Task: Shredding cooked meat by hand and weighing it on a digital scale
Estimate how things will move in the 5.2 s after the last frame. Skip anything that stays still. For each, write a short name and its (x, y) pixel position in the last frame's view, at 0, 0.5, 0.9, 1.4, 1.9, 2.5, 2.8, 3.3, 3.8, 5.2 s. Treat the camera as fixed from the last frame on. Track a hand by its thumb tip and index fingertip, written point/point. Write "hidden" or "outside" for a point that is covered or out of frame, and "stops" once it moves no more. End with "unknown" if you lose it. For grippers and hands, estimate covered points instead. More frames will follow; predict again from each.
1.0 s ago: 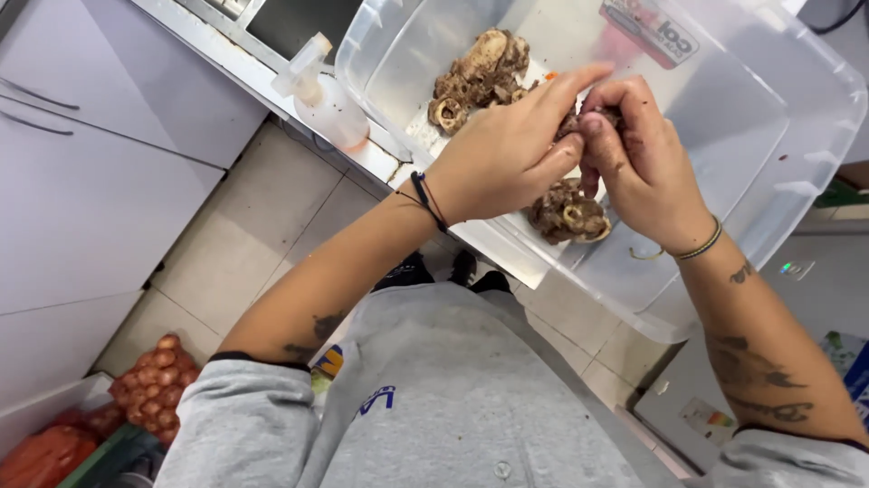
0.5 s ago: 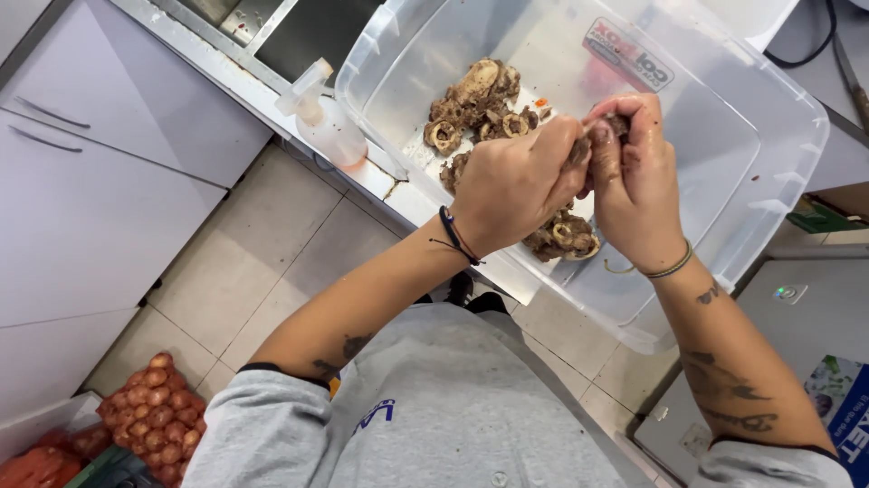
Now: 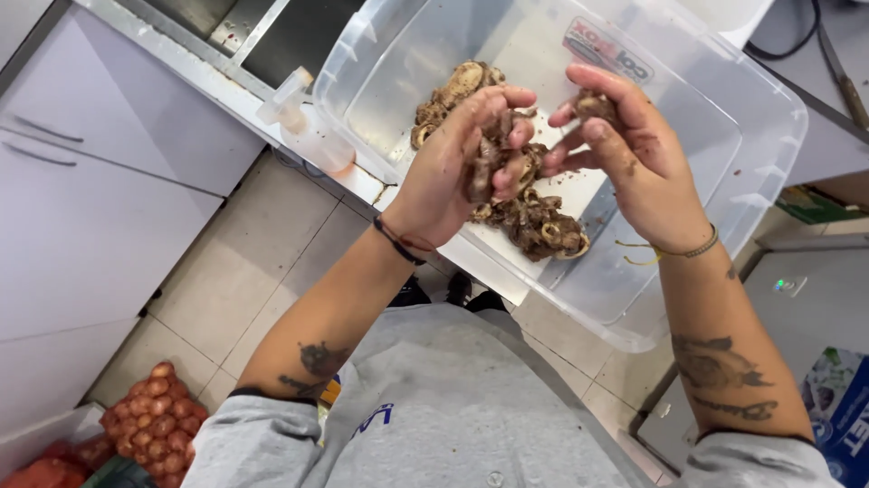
handful of cooked meat: (494, 152) (436, 124) (171, 209) outside outside outside outside outside outside outside
left hand: (492, 97)/(533, 104) (400, 99)/(413, 74) (130, 187)/(141, 183) outside outside outside outside outside outside outside
right hand: (589, 127)/(571, 75) (574, 143)/(575, 112) (181, 212)/(195, 190) outside outside outside outside outside outside outside

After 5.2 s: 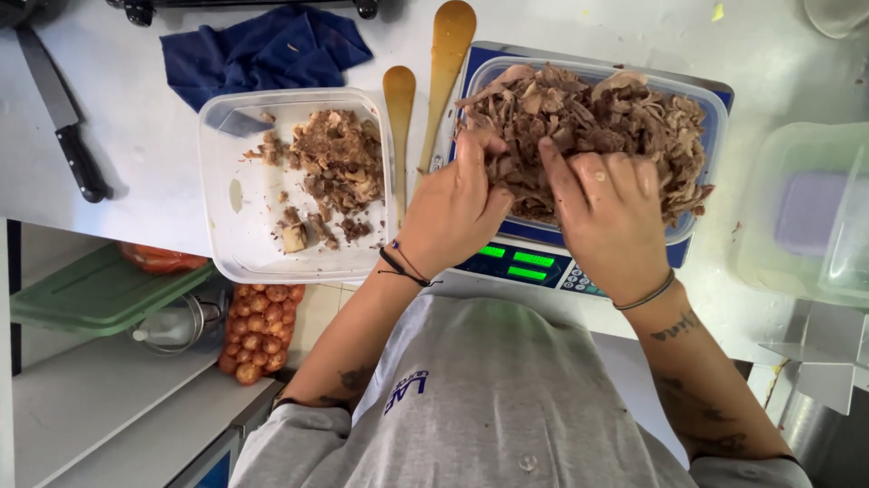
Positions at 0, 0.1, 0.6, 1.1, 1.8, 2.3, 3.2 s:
handful of cooked meat: (500, 163) (500, 165) (528, 189) (488, 178) hidden hidden hidden
left hand: (494, 185)/(492, 155) (508, 186)/(504, 152) (522, 195)/(529, 179) (486, 189)/(490, 183) (506, 179)/(528, 105) (463, 181)/(489, 139) (459, 120)/(471, 149)
right hand: (562, 170)/(543, 142) (554, 181)/(547, 159) (539, 204)/(544, 173) (681, 204)/(671, 163) (702, 189)/(700, 146) (720, 184)/(720, 181) (732, 160)/(726, 175)

